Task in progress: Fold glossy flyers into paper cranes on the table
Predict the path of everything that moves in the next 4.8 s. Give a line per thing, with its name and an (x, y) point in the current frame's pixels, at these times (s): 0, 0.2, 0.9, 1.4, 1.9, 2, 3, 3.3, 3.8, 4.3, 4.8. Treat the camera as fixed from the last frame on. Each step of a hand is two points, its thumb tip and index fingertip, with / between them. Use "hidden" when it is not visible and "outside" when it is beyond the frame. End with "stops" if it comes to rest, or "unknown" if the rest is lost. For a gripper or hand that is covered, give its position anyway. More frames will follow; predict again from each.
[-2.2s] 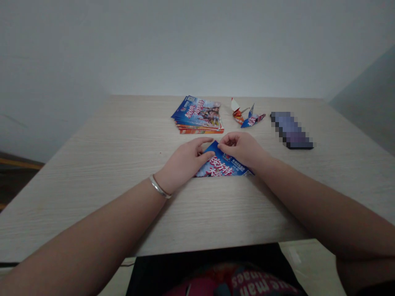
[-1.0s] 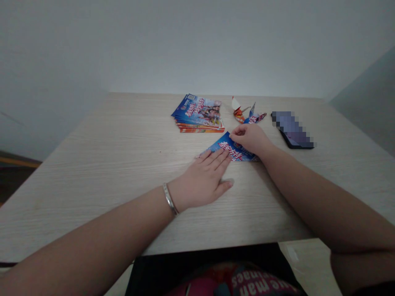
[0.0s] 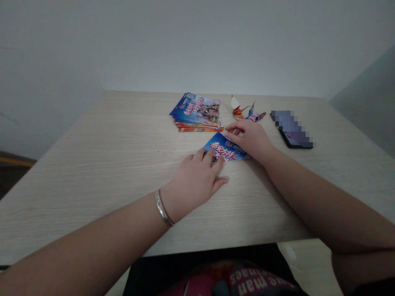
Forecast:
glossy blue and orange square flyer: (222, 150) (217, 150) (219, 150) (220, 150) (222, 148) (222, 147) (218, 150) (215, 148) (214, 146) (217, 144) (223, 134)
left hand: (227, 180)/(222, 161) (225, 179)/(220, 157) (221, 178)/(220, 160) (222, 176)/(224, 163) (222, 175)/(227, 159) (221, 173)/(226, 158) (209, 161)/(211, 149) (207, 159)/(202, 159) (214, 154)/(205, 156) (208, 148)/(199, 154) (201, 141)/(194, 145)
right hand: (225, 135)/(224, 134) (223, 148)/(225, 151) (230, 158)/(237, 153) (256, 157)/(256, 155) (226, 151)/(232, 149) (226, 155)/(232, 151) (227, 158)/(227, 150) (225, 156)/(221, 155) (219, 151)/(218, 151) (233, 144)/(232, 146) (252, 131)/(247, 130)

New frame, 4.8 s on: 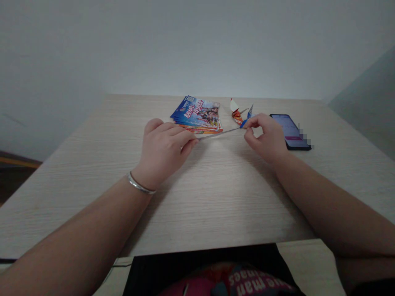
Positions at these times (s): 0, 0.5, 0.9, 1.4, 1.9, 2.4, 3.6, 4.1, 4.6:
glossy blue and orange square flyer: (219, 134) (214, 135) (214, 135) (213, 144) (216, 145) (217, 143) (205, 139) (208, 154) (211, 153)
left hand: (197, 141)/(192, 145) (200, 144)/(206, 133) (200, 141)/(203, 134) (206, 147)/(201, 151) (191, 146)/(190, 148) (180, 142)/(179, 144) (201, 143)/(197, 135) (209, 147)/(196, 153) (189, 150)/(198, 147)
right hand: (247, 132)/(242, 130) (223, 144)/(223, 146) (226, 141)/(225, 144) (217, 148)/(216, 152) (235, 146)/(233, 150) (243, 144)/(244, 147) (226, 147)/(221, 137) (225, 152)/(224, 154) (237, 161)/(235, 157)

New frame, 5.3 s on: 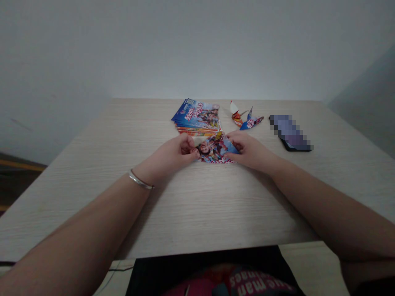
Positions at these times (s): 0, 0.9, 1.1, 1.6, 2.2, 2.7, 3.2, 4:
glossy blue and orange square flyer: (216, 150) (214, 156) (215, 157) (215, 158) (216, 158) (216, 161) (216, 162) (218, 158)
left hand: (202, 155)/(195, 151) (210, 152)/(209, 158) (211, 153)/(211, 160) (212, 155)/(211, 161) (213, 155)/(212, 162) (215, 159)/(214, 164) (215, 159)/(214, 165) (210, 161)/(204, 167)
right hand: (224, 155)/(224, 150) (215, 147)/(213, 141) (215, 146)/(215, 145) (215, 146)/(214, 144) (214, 147)/(213, 145) (213, 149)/(211, 147) (211, 148)/(211, 147) (217, 140)/(219, 143)

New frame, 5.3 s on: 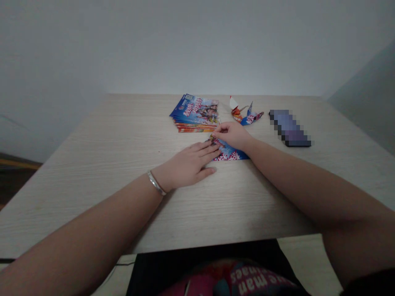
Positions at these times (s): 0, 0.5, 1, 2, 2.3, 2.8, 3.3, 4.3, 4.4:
glossy blue and orange square flyer: (218, 151) (217, 150) (221, 151) (218, 150) (217, 149) (215, 149) (217, 149) (215, 144) (217, 143)
left hand: (216, 172)/(221, 153) (214, 180)/(223, 158) (225, 173)/(224, 148) (222, 181)/(229, 158) (226, 179)/(234, 159) (238, 175)/(244, 158) (238, 179)/(240, 158) (216, 174)/(218, 150) (216, 172)/(220, 150)
right hand: (213, 135)/(213, 138) (213, 134)/(213, 136) (213, 134)/(214, 137) (213, 135)/(213, 138) (212, 135)/(213, 138) (212, 136)/(212, 138) (213, 134)/(212, 136) (229, 151)/(220, 152) (231, 150)/(222, 151)

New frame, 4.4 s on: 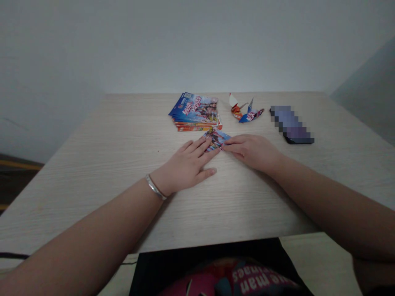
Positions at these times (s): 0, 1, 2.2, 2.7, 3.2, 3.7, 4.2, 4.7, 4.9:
glossy blue and orange square flyer: (215, 142) (218, 142) (222, 139) (220, 148) (221, 146) (217, 145) (221, 153) stops
left hand: (215, 172)/(218, 149) (182, 149)/(176, 152) (196, 149)/(195, 148) (201, 155)/(200, 156) (204, 154)/(194, 160) (203, 147)/(198, 151) (209, 155)/(210, 152) (211, 160)/(210, 155) (211, 160)/(210, 154)
right hand: (230, 150)/(221, 150) (232, 150)/(225, 152) (230, 148)/(228, 121) (232, 158)/(225, 156) (227, 149)/(237, 155) (230, 143)/(225, 144) (229, 147)/(224, 140) stops

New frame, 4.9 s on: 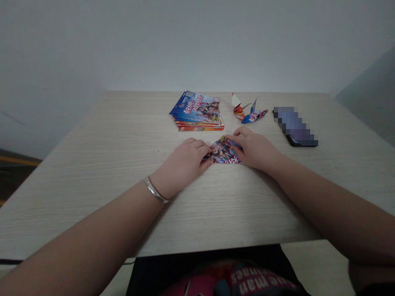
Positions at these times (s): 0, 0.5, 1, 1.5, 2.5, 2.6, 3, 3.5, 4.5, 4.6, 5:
glossy blue and orange square flyer: (223, 152) (223, 151) (221, 157) (220, 158) (229, 156) (228, 156) (228, 155) (233, 148) (230, 155) stops
left hand: (213, 161)/(213, 155) (213, 159)/(214, 151) (216, 164)/(212, 145) (216, 164)/(211, 144) (218, 158)/(212, 159) (217, 158)/(211, 161) (218, 159)/(212, 160) (215, 152)/(210, 158) (220, 171)/(228, 156) (219, 172)/(228, 158) (213, 179)/(227, 162)
right hand: (231, 147)/(225, 139) (226, 148)/(227, 138) (221, 157)/(221, 143) (223, 156)/(222, 144) (227, 140)/(228, 142) (227, 142)/(228, 143) (229, 140)/(228, 141) (238, 126)/(241, 134) (229, 137)/(231, 142) stops

